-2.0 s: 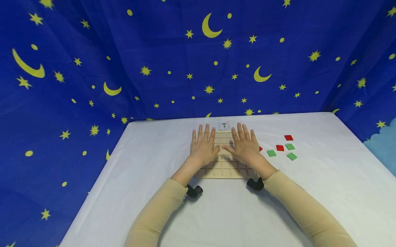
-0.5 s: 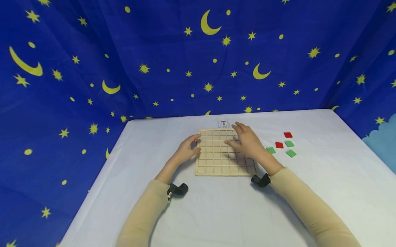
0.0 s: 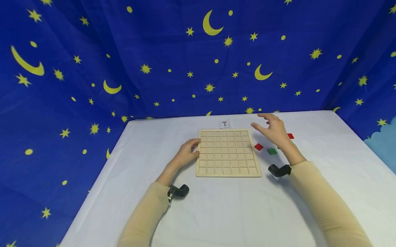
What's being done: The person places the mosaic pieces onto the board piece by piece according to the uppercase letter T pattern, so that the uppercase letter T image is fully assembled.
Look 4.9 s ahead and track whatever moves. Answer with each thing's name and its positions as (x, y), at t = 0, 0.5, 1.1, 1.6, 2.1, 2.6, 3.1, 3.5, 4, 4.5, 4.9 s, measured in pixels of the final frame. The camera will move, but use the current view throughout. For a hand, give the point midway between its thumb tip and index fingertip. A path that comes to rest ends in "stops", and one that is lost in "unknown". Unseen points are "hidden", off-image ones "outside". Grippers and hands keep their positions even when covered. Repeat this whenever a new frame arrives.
red square mosaic tile: (290, 136) (290, 136) (290, 136) (288, 136) (288, 135) (285, 126) (263, 123) (244, 124) (229, 125) (221, 128) (218, 131)
right hand: (254, 120) (281, 123) (290, 132) (290, 134) (290, 134) (286, 125) (264, 122) (245, 123) (229, 124) (221, 127) (218, 131)

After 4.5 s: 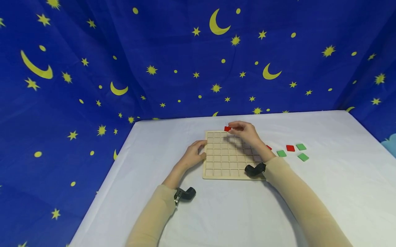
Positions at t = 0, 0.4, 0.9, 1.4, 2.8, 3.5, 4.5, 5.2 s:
red square mosaic tile: (228, 129) (225, 133) (225, 137) (225, 139) stops
right hand: (228, 128) (225, 132) (224, 135) (223, 138) (222, 132) (252, 130) (267, 146) (267, 146)

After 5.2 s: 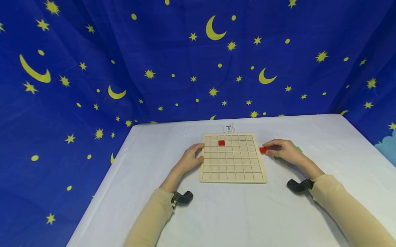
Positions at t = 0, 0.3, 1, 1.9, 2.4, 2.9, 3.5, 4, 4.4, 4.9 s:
red square mosaic tile: (263, 150) (265, 139) (245, 129) (230, 133) (228, 139) (228, 142) stops
right hand: (264, 148) (266, 138) (246, 128) (230, 133) (228, 139) (227, 141) (227, 142) (228, 142) (227, 140) (233, 128)

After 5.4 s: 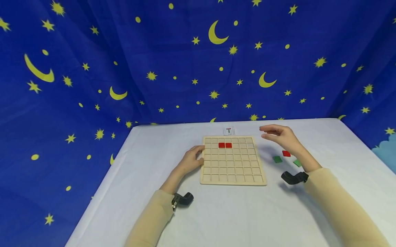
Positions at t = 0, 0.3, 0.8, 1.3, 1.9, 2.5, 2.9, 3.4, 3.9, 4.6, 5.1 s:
red square mosaic tile: (286, 154) (286, 154) (286, 154) (286, 153) (287, 153) (288, 144) (279, 140) (259, 136) (243, 134) (238, 137) (236, 144)
right hand: (260, 132) (274, 136) (287, 146) (286, 152) (288, 152) (290, 143) (281, 139) (260, 135) (244, 133) (238, 136) (236, 142)

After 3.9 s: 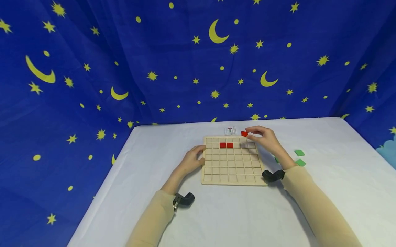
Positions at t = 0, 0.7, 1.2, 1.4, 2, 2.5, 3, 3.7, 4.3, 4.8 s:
red square mosaic tile: (244, 134) (239, 137) (237, 143) stops
right hand: (245, 133) (240, 136) (237, 142) (237, 143) (237, 144) (236, 142) (248, 131) (295, 138) (299, 150) (298, 150)

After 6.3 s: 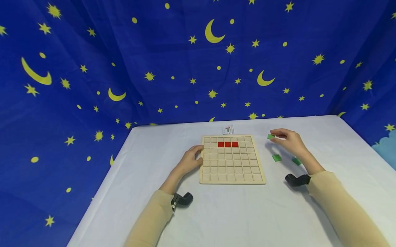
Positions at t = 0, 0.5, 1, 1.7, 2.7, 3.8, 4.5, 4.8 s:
green square mosaic tile: (271, 137) (245, 138) (231, 141) (229, 145) (228, 149) stops
right hand: (269, 135) (243, 136) (230, 139) (227, 143) (225, 149) (254, 136) (274, 147) (275, 152)

